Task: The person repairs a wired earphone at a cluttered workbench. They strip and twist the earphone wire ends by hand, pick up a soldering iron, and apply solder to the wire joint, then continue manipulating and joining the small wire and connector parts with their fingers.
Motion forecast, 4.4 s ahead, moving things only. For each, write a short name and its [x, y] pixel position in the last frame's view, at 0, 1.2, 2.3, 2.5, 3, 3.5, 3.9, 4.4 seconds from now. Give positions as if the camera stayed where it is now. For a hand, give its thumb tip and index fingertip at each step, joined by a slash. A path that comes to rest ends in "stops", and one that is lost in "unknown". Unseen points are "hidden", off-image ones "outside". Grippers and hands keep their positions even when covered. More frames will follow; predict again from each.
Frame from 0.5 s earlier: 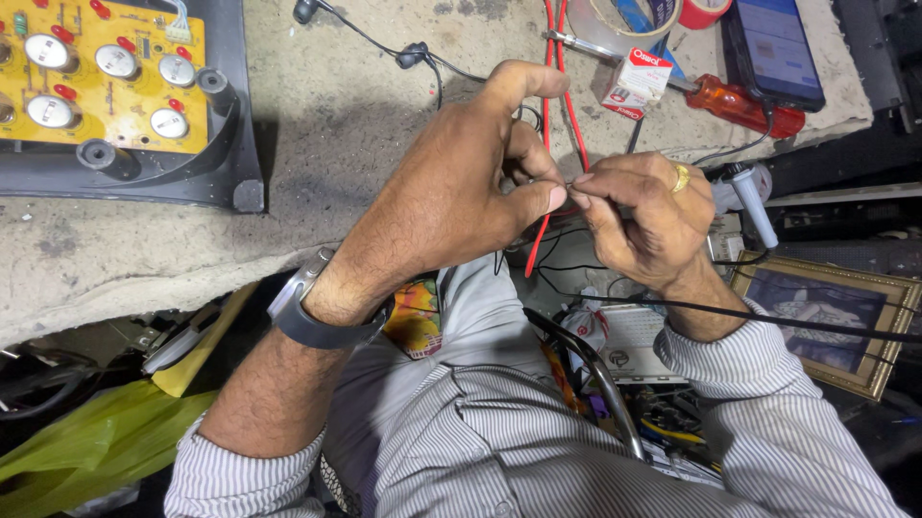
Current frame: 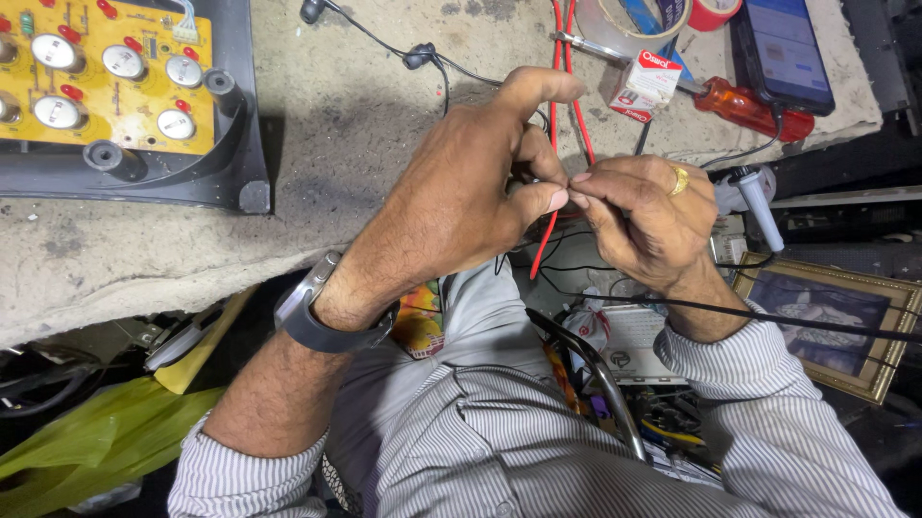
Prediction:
black wired earphones: [568, 187] [577, 155] [563, 170] [546, 158] [565, 154] [562, 157] [561, 159] [561, 165]
left hand: [556, 196]/[572, 80] [590, 190]/[596, 119] [563, 177]/[555, 164] [556, 167]/[548, 158] [558, 160]/[550, 149] [555, 167]/[548, 162] [556, 170]/[546, 163] [550, 176]/[537, 164]
right hand: [573, 187]/[588, 181] [593, 155]/[595, 147] [585, 165]/[573, 163] [598, 154]/[590, 131] [565, 163]/[586, 144] [567, 165]/[580, 147] [567, 163]/[579, 153] [574, 170]/[582, 158]

